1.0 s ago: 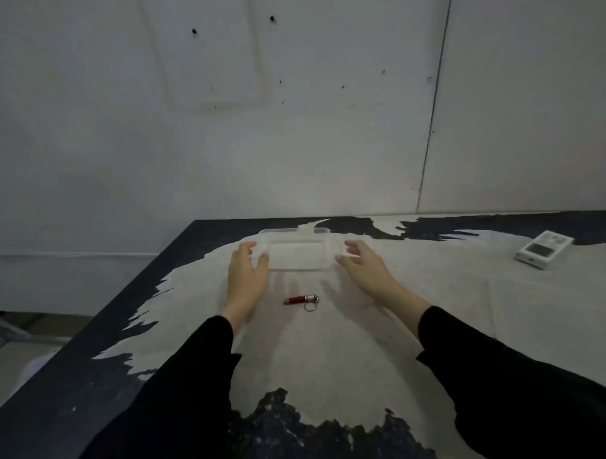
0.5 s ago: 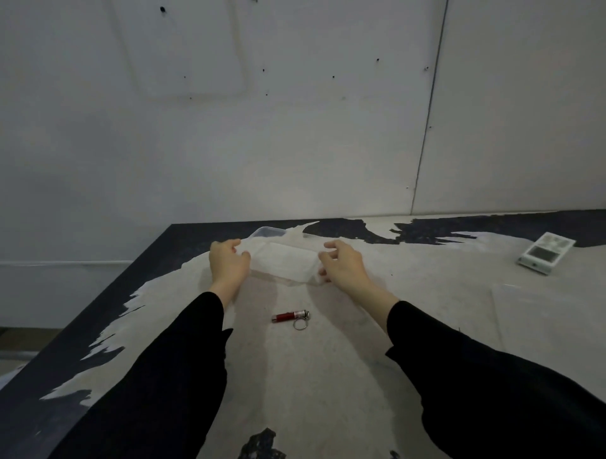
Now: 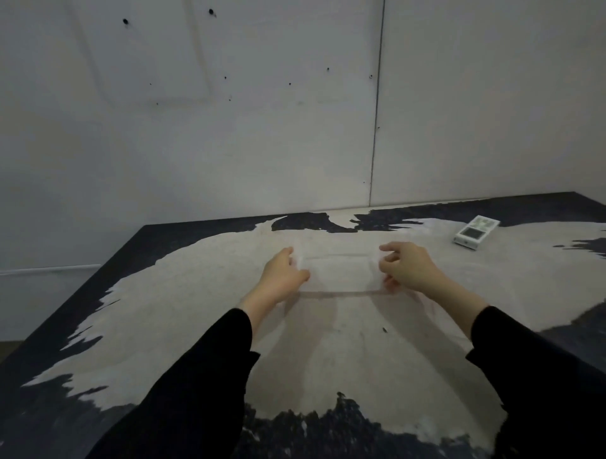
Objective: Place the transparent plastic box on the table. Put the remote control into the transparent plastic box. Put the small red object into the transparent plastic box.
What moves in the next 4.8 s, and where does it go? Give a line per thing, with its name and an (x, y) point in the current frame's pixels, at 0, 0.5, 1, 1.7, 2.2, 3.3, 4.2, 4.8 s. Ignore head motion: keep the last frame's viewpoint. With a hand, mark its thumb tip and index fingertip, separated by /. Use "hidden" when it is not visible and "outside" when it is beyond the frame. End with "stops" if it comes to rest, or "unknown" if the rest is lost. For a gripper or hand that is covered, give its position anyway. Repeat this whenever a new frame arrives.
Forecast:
transparent plastic box: (339, 271) (349, 305) (351, 307) (355, 309) (350, 306) stops
white remote control: (476, 232) (476, 232) (476, 231) (340, 275) (341, 293) (354, 293) stops
small red keychain flashlight: (256, 298) (256, 298) (256, 298) (256, 298) (256, 298) (358, 291) (339, 312) (339, 312)
transparent plastic lid: (463, 286) (463, 286) (463, 286) (463, 286) (463, 286) (463, 286) (463, 286) (447, 255)
left hand: (306, 276)/(292, 250) (307, 303)/(301, 276) (309, 299)/(301, 276) (310, 298)/(300, 276) (297, 292)/(283, 268) (367, 296)/(368, 291) (318, 282)/(313, 263) (306, 288)/(300, 271)
right hand: (385, 264)/(382, 250) (405, 281)/(399, 272) (467, 237)/(451, 229) (333, 291)/(318, 262) (331, 301)/(330, 287) (407, 272)/(398, 266) (429, 266)/(454, 252) (457, 242)/(478, 200)

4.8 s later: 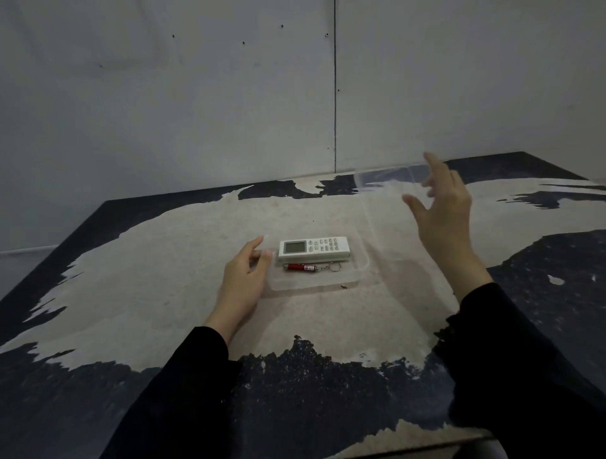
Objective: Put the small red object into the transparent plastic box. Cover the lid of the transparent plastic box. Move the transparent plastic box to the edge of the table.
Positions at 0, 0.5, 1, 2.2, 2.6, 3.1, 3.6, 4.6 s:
small red keychain flashlight: (302, 268) (302, 268) hidden (306, 272) (302, 285) stops
transparent plastic lid: (397, 208) (314, 246) (319, 242) (326, 224) (316, 245) stops
left hand: (268, 248)/(263, 233) (262, 243)/(268, 237) (263, 248)/(262, 235) (304, 269)/(303, 267) (265, 242)/(269, 235) (264, 251)/(264, 240) (262, 249)/(260, 230) (300, 251)/(306, 228)
right hand: (407, 197)/(425, 155) (304, 267)/(290, 261) (318, 257)/(317, 261) (352, 216)/(341, 209) (299, 267)/(289, 255) (296, 278)/(282, 264) (318, 246)/(329, 223) (318, 236)/(315, 223)

